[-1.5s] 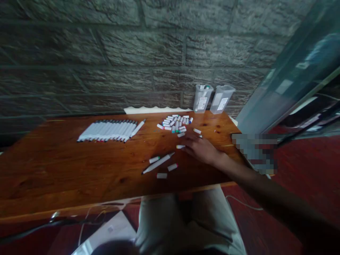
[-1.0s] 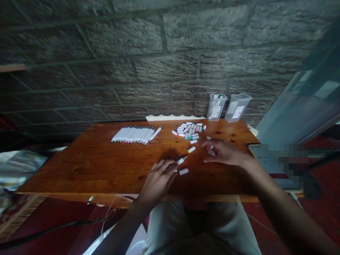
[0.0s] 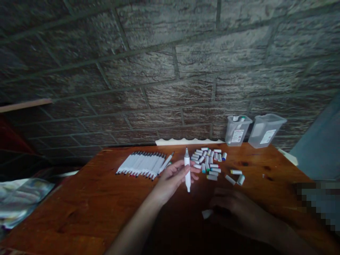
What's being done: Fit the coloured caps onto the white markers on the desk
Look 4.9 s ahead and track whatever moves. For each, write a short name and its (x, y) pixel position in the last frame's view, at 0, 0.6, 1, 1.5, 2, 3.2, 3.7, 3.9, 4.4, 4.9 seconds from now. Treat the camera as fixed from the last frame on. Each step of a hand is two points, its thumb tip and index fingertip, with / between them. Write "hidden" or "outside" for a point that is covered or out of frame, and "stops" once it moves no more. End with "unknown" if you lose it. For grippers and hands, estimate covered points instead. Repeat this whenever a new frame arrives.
white double-ended marker: (188, 171) (185, 165) (185, 165) (184, 163) (182, 163) (185, 163) (174, 151) (180, 142) (189, 150) (186, 152)
white cap with pink end: (207, 213) (216, 185) (215, 186) (217, 183) (215, 186) stops
white cap with blue end: (224, 157) (224, 157) (224, 157) (224, 157) (224, 157) (224, 155) (223, 153) (205, 168) stops
left hand: (190, 167)/(195, 164) (184, 160)/(189, 157) (183, 159)/(188, 153) (184, 161)/(187, 150) (180, 161)/(184, 147) (184, 161)/(185, 151) (177, 147)/(173, 142) (182, 141)/(178, 137) (187, 152)/(185, 144) (185, 152)/(182, 145)
right hand: (214, 215)/(210, 216) (223, 186)/(219, 184) (222, 188)/(218, 185) (224, 185)/(220, 183) (224, 188)/(220, 186) (226, 153)/(224, 148) (222, 154)/(221, 148) (205, 169)/(205, 157) (201, 171)/(206, 162) (203, 170)/(208, 161)

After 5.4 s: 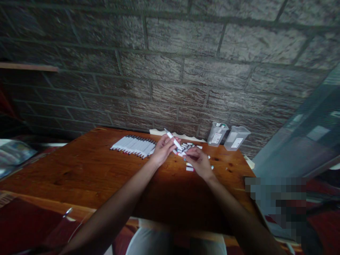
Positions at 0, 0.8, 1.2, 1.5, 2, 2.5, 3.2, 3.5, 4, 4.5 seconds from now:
white double-ended marker: (174, 140) (180, 147) (182, 147) (194, 142) (194, 143) (193, 144) (185, 151) (184, 152) (192, 161) (188, 163)
white cap with blue end: (183, 154) (187, 154) hidden hidden hidden hidden hidden hidden (202, 162) (196, 163)
white cap with blue end: hidden hidden hidden hidden hidden hidden (172, 145) (176, 150) (181, 162) (179, 162)
left hand: (174, 140)/(172, 137) (179, 144)/(176, 142) (182, 148)/(182, 147) (179, 151)/(181, 149) (179, 154)/(180, 151) (178, 153)/(179, 152) (171, 146)/(175, 143) (176, 151)/(178, 150) (180, 163)/(178, 167) (180, 163)/(177, 166)

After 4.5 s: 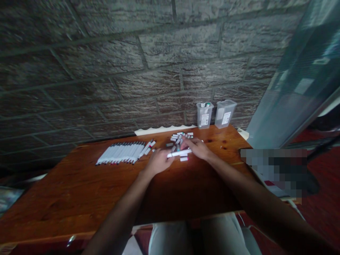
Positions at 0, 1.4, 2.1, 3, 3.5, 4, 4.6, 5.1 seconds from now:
white double-ended marker: (180, 153) (173, 157) (197, 125) (219, 125) (220, 86) hidden hidden hidden
white cap with blue end: (188, 151) (186, 154) (201, 136) hidden hidden hidden hidden hidden
white cap with blue end: (171, 155) (161, 159) (193, 117) (220, 119) (225, 81) hidden hidden hidden
left hand: (172, 156)/(170, 160) (151, 132)/(164, 139) (134, 132)/(151, 136) (147, 135)/(161, 141) (159, 139)/(168, 145) (169, 142)/(172, 148) (153, 146)/(152, 144) (153, 143)/(152, 141)
right hand: (181, 136)/(181, 150) (178, 136)/(173, 148) (196, 125)/(193, 127) (211, 122)/(213, 133) (208, 90)/(211, 99) (210, 118)/(211, 121) (203, 132)/(204, 141) (199, 133)/(202, 141)

